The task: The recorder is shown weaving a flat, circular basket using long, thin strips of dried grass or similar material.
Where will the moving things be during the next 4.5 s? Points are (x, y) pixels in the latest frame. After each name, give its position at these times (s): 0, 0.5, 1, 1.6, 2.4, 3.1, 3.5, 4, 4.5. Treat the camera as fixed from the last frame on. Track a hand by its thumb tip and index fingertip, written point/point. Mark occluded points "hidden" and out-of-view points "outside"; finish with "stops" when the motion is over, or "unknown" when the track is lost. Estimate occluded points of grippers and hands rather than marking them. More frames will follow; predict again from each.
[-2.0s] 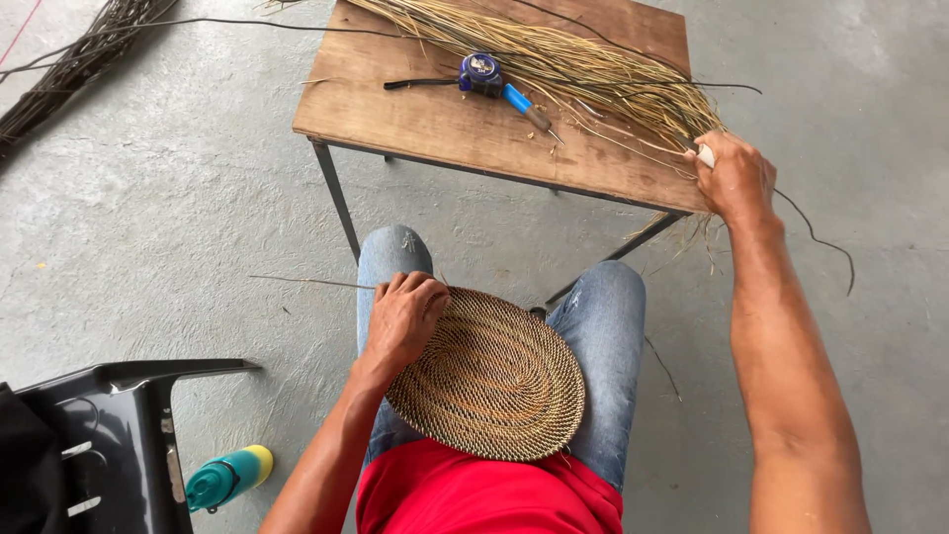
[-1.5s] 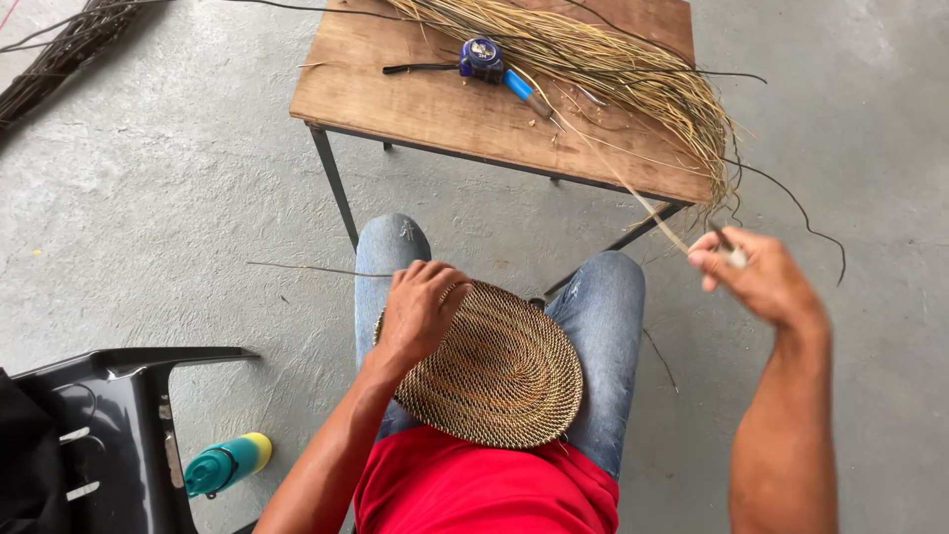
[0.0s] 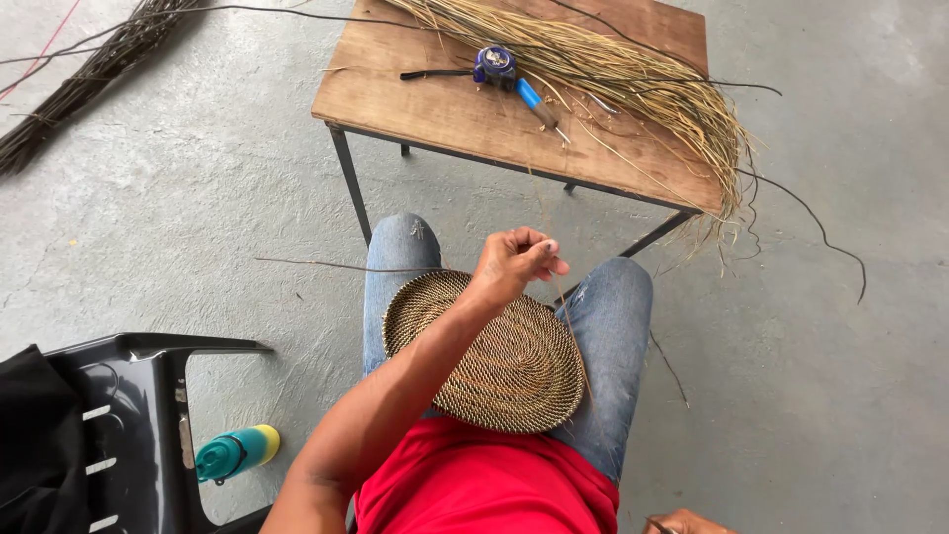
knife with white-taped wooden handle: (667, 493) (685, 521) (602, 317) (605, 319) (685, 296) (635, 330) (576, 325) stops
long thin dried grass strip: (569, 326) (543, 317) (533, 327) (542, 348) (526, 355) (510, 363) (503, 371) stops
left hand: (552, 240)/(557, 251) (532, 236)/(539, 235) (540, 319)/(549, 331) (547, 342)/(552, 358) (529, 347)/(532, 361) (519, 356)/(517, 366) (528, 333)/(521, 331) (529, 339)/(521, 337) (527, 343)/(521, 339)

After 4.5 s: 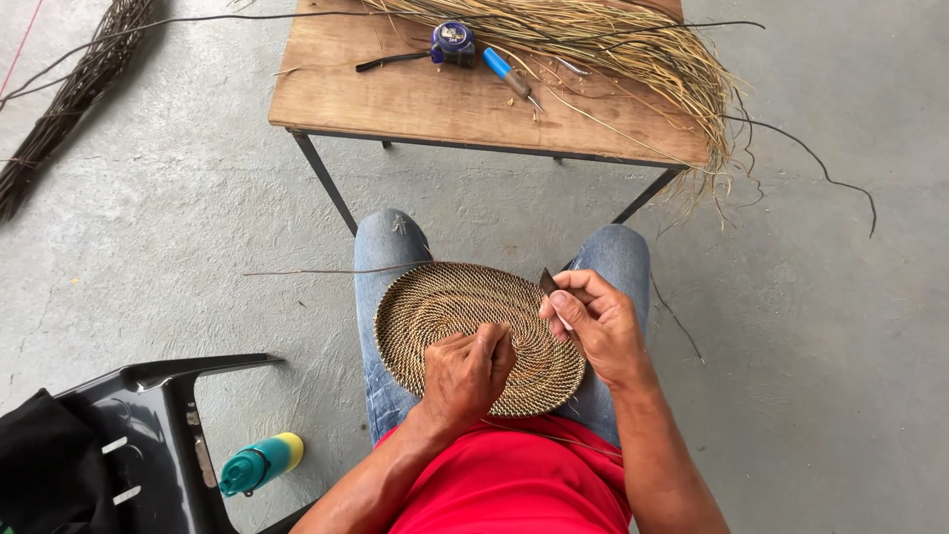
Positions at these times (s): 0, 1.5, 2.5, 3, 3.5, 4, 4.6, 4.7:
knife with white-taped wooden handle: (562, 310) (541, 339) (563, 301) (598, 174) (574, 83) (584, 95) stops
long thin dried grass strip: (489, 374) (487, 350) (488, 346) (428, 311) (454, 315) (462, 282) (594, 340) (630, 336)
left hand: (511, 336)/(503, 333) (499, 333)/(497, 348) (483, 338)/(488, 350) (425, 304)/(435, 321) (457, 309)/(468, 326) (469, 278)/(470, 292) (432, 272)/(431, 266) (434, 264)/(436, 259)
right hand: (558, 296)/(548, 288) (536, 321)/(523, 312) (558, 307)/(548, 293) (598, 179)/(592, 173) (564, 80)/(570, 69) (485, 274)/(486, 265) (531, 278)/(531, 272) (520, 275)/(518, 270)

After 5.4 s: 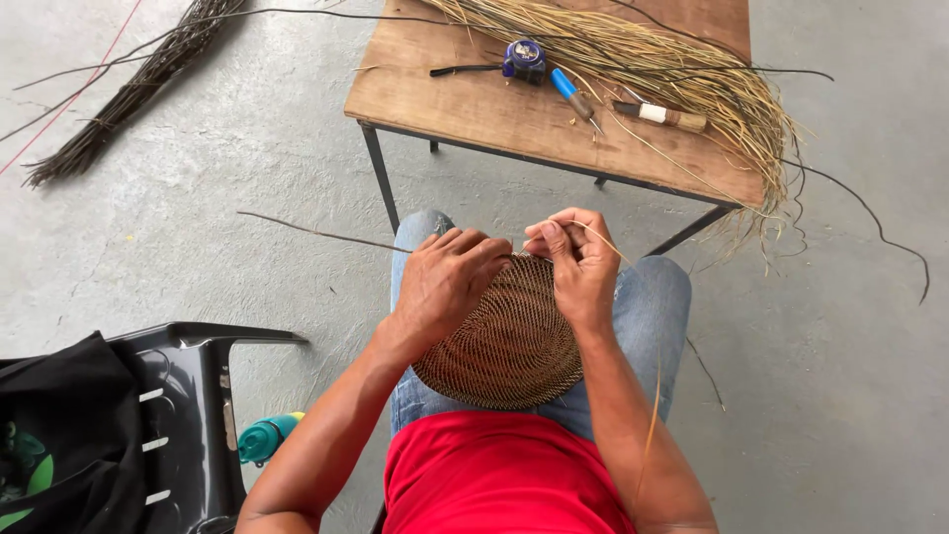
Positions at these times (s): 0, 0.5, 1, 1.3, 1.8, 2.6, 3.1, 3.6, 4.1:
long thin dried grass strip: (657, 363) (655, 368) (661, 367) (648, 374) (548, 229) (530, 237) (544, 250) (639, 400) (650, 325)
left hand: (502, 267)/(505, 244) (503, 260)/(506, 253) (499, 257)/(500, 251) (499, 255)/(499, 251) (495, 257)/(494, 253) (486, 260)/(484, 258) (472, 260)/(470, 256) stops
right hand: (550, 224)/(553, 221) (547, 223)/(550, 220) (515, 240)/(512, 244) (509, 244)/(510, 246) (505, 247)/(506, 250) (496, 254)/(494, 254) (499, 264)/(502, 249) (486, 263)/(486, 256) (480, 282)/(473, 279)

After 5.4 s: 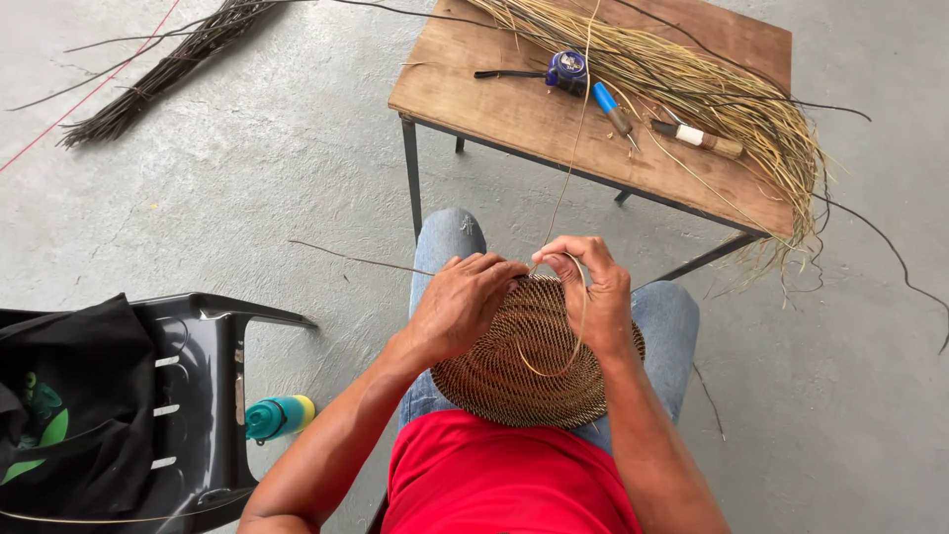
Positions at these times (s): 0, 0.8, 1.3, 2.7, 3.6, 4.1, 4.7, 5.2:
long thin dried grass strip: (575, 349) (534, 249) (532, 279) (477, 368) (442, 302) (411, 393) (537, 425) (515, 198)
left hand: (510, 286)/(523, 267) (507, 280)/(509, 269) (502, 280)/(507, 269) (486, 264)/(485, 258) (495, 268)/(492, 264) (496, 263)/(492, 263) (493, 264)/(493, 258) (501, 268)/(506, 258)
right hand: (546, 255)/(549, 250) (522, 254)/(520, 258) (517, 260)/(518, 261) (463, 449)/(463, 450) (454, 382)/(459, 387) outside/(416, 531) (524, 317)/(525, 296) (509, 236)/(513, 236)

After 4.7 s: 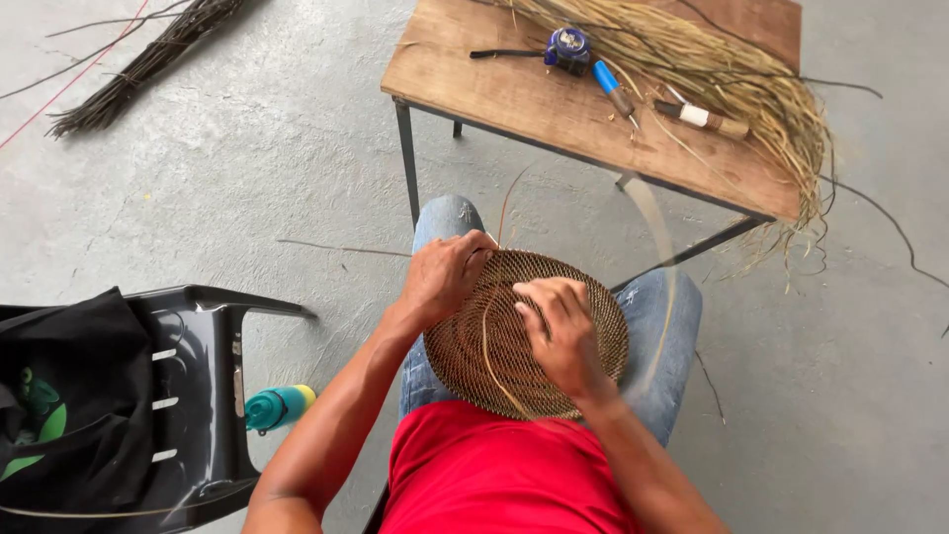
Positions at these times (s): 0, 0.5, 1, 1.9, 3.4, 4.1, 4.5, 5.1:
oval woven basket: (525, 335) (529, 337) (533, 337) (534, 321) (543, 342) stops
long thin dried grass strip: (534, 415) (508, 186) (511, 187) (478, 335) (558, 307) (539, 301) (514, 287) (523, 296)
left hand: (487, 254)/(488, 247) (496, 258)/(501, 248) (502, 255)/(510, 240) (499, 237)/(508, 225) (508, 278)/(508, 257) (510, 278)/(504, 258) (507, 277)/(498, 262) (501, 272)/(506, 260)
right hand: (519, 307)/(519, 286) (504, 225)/(507, 224) (511, 257)/(519, 248) (429, 477)/(443, 486) (525, 249)/(530, 237) (519, 256)/(527, 231) (510, 258)/(516, 226) (578, 244)/(584, 235)

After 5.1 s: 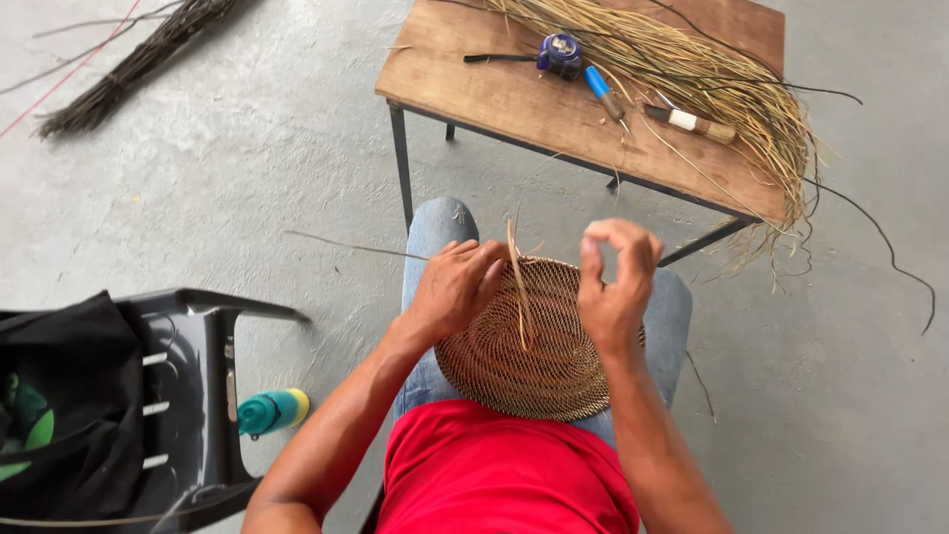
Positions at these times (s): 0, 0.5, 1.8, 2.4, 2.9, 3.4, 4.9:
long thin dried grass strip: (522, 297) (522, 280) (453, 384) (479, 270) (573, 404) (630, 384) (604, 144)
left hand: (501, 273)/(505, 260) (503, 256)/(503, 249) (514, 246)/(518, 240) (543, 252)/(557, 231) (529, 256)/(518, 246) (548, 248)/(522, 237) (525, 249)/(547, 229)
right hand: (578, 246)/(584, 237) (472, 358)/(474, 366) (451, 527)/(442, 517) (565, 250)/(578, 239) (565, 253)/(580, 250) (566, 253)/(581, 246) (564, 200)/(569, 202)

